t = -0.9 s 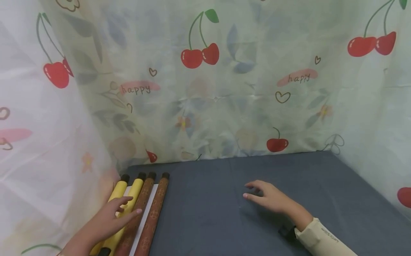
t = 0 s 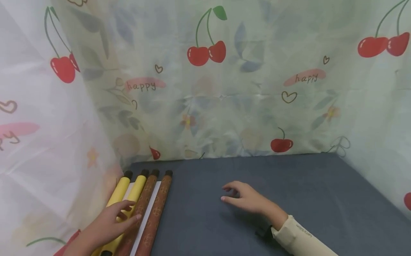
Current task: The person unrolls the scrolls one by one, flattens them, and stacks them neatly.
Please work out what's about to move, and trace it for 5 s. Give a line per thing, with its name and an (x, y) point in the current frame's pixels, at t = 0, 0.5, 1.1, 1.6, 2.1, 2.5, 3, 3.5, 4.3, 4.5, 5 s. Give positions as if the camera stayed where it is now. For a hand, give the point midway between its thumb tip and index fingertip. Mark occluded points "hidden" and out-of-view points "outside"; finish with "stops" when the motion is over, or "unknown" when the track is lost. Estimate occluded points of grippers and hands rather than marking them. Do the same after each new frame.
brown patterned scroll: (146, 213) (146, 213) (146, 213) (146, 213) (152, 211) (151, 211) (151, 211) (153, 210) (169, 206) (179, 204) (205, 200)
left hand: (142, 206) (147, 208) (145, 218) (145, 213) (146, 215) (147, 215) (149, 214) (150, 214) (167, 207) (177, 206) (202, 201)
right hand: (222, 190) (203, 197) (185, 207) (168, 216) (157, 220) (155, 221) (153, 217) (153, 215) (173, 208) (183, 206) (209, 200)

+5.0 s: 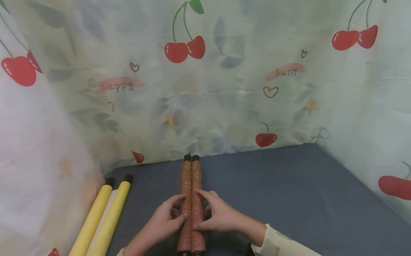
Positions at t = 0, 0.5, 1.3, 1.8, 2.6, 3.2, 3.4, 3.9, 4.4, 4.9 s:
brown patterned scroll: (191, 202) (210, 201) (228, 201) (228, 200) (228, 201) (227, 200) (228, 200) (231, 200) (231, 199) (231, 203)
left hand: (189, 203) (208, 202) (227, 205) (228, 204) (229, 206) (229, 207) (229, 207) stops
right hand: (196, 202) (214, 202) (232, 204) (233, 203) (234, 204) (234, 204) (233, 204) (235, 203) (237, 211) (236, 206)

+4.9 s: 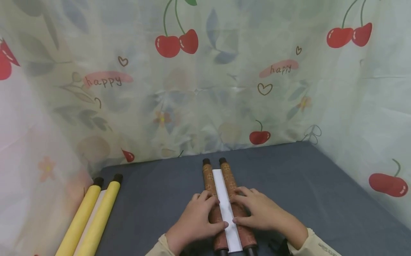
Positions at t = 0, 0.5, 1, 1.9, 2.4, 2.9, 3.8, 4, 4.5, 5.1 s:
left hand: (225, 209) (219, 211) (214, 214) (204, 213) (204, 213) (201, 217) (195, 214) (193, 214) (189, 217) (183, 217)
right hand: (229, 206) (235, 213) (239, 215) (246, 211) (251, 212) (252, 211) (261, 207) (264, 206) (265, 208) (269, 208)

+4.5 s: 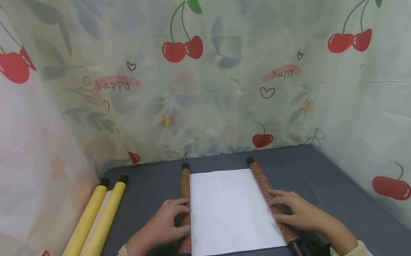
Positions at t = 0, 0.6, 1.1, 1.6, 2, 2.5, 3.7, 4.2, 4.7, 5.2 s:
left hand: (192, 216) (187, 216) (181, 220) (180, 220) (177, 220) (174, 220) (162, 222) (158, 223) (154, 222) (153, 224)
right hand: (267, 209) (272, 209) (274, 211) (279, 208) (286, 208) (291, 210) (298, 210) (300, 210) (298, 210) (298, 207)

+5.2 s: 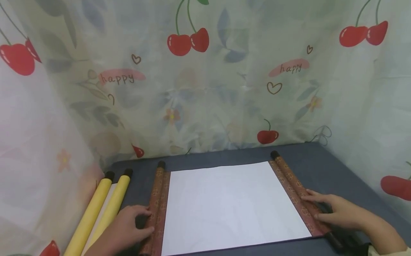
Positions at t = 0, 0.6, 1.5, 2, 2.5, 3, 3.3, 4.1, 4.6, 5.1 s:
left hand: (157, 219) (154, 221) (152, 221) (152, 221) (154, 220) (157, 221) (158, 219) (155, 219) (148, 217) (141, 214)
right hand: (303, 206) (301, 201) (301, 200) (302, 200) (302, 200) (299, 199) (295, 192) (263, 188) (244, 189) (221, 191)

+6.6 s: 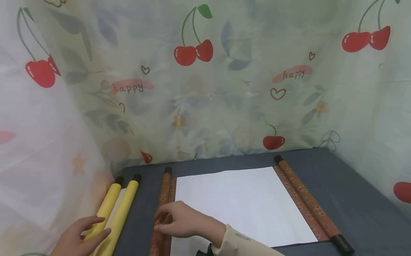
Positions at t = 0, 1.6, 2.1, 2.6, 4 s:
yellow scroll: (112, 217) (114, 216) (116, 218) (118, 219) (131, 210)
left hand: (113, 219) (102, 230) (110, 234) unknown
right hand: (156, 221) (117, 244) (119, 237) (118, 236) (135, 217)

